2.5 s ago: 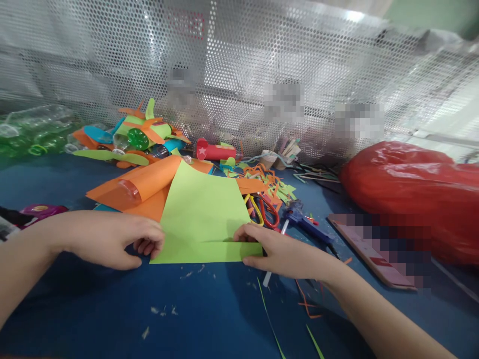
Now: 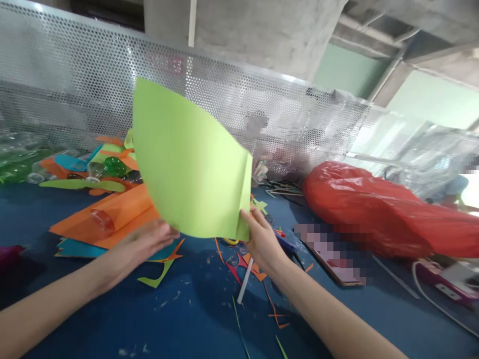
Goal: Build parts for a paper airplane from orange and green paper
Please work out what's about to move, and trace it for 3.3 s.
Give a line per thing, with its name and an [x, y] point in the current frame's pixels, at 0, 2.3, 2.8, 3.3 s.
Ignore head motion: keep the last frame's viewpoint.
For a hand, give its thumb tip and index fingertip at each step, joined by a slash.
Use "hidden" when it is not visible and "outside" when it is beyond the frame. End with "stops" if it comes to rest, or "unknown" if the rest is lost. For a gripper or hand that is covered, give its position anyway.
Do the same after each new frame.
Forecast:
large light green paper sheet: [191, 168] [173, 199] [195, 217] [195, 232]
scissors with yellow and red handles: [233, 240] [265, 207] [274, 218] [263, 217]
left hand: [169, 225]/[180, 223] [183, 212]/[188, 195] [205, 244]/[213, 231] [207, 246]/[200, 226]

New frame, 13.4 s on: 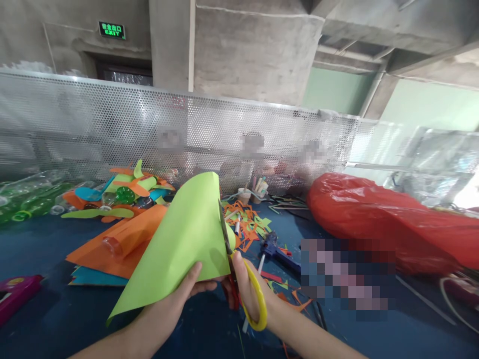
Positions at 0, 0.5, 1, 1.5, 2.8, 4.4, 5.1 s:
large light green paper sheet: [183, 241] [184, 242] [183, 243] [183, 244] [195, 255] [204, 262] [202, 263]
scissors with yellow and red handles: [236, 265] [235, 266] [235, 267] [234, 266] hidden [248, 251] [247, 248]
left hand: [201, 265]/[206, 263] [207, 263]/[211, 263] [207, 261]/[211, 262] [208, 261]/[212, 261] [212, 272]/[220, 273] [219, 282]/[230, 287] [219, 282]/[230, 286]
right hand: [232, 250]/[226, 284] [231, 252]/[224, 287] [231, 251]/[224, 287] [229, 250]/[213, 284] unknown

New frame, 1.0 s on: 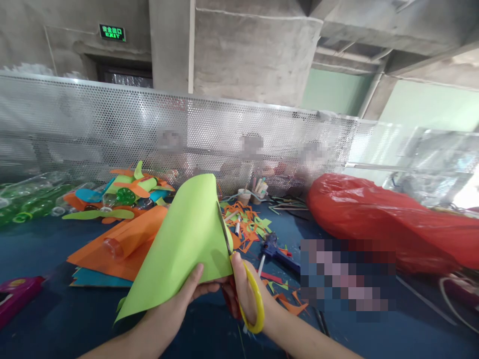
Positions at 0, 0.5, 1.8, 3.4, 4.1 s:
large light green paper sheet: [184, 243] [184, 244] [196, 256] [205, 262] [204, 263]
scissors with yellow and red handles: [236, 267] [235, 266] hidden [248, 251] [248, 248]
left hand: [208, 262]/[212, 263] [208, 261]/[212, 262] [212, 273]/[221, 273] [219, 282]/[230, 288] [219, 282]/[231, 287]
right hand: [231, 252]/[224, 288] [229, 251]/[214, 285] unknown

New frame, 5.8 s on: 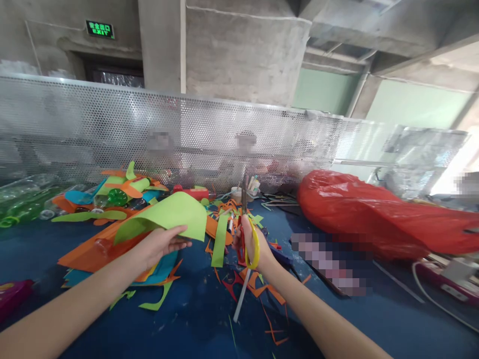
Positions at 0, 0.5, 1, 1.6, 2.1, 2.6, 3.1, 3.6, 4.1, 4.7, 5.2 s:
large light green paper sheet: [171, 216] [181, 212] [168, 228] stops
scissors with yellow and red handles: hidden [245, 230] [242, 237] [220, 254] [212, 270] stops
light green paper strip: [220, 239] [220, 239] [206, 250] [181, 270] [183, 265] [195, 252] [199, 254] [202, 260] stops
left hand: [190, 226]/[189, 227] [217, 213]/[217, 224] unknown

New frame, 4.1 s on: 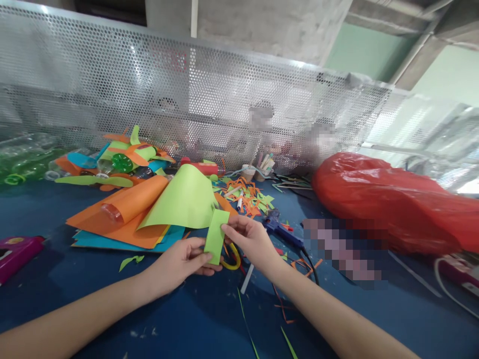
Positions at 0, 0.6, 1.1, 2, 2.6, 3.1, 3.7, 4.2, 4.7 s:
scissors with yellow and red handles: [231, 250] [231, 250] [231, 250] [231, 250] [231, 250] [231, 250] [231, 250] [227, 234] [217, 239]
light green paper strip: [216, 236] [217, 234] [216, 235] [219, 230] [213, 246] [193, 223] [200, 227] [190, 209] [174, 191]
left hand: [220, 254]/[222, 250] [221, 255]/[221, 260] [220, 260]/[220, 259] [220, 252]/[223, 261] [215, 247]/[216, 252] [202, 227]/[202, 227] [195, 217]/[196, 216] [185, 206]/[185, 203] [168, 191]/[171, 190]
right hand: [221, 226]/[224, 229] [224, 223]/[228, 226] [221, 225]/[226, 227] [225, 221]/[227, 223] [219, 229]/[218, 231] [221, 223]/[223, 228] [228, 229]/[238, 234] [225, 233]/[236, 236] [226, 236]/[221, 257]

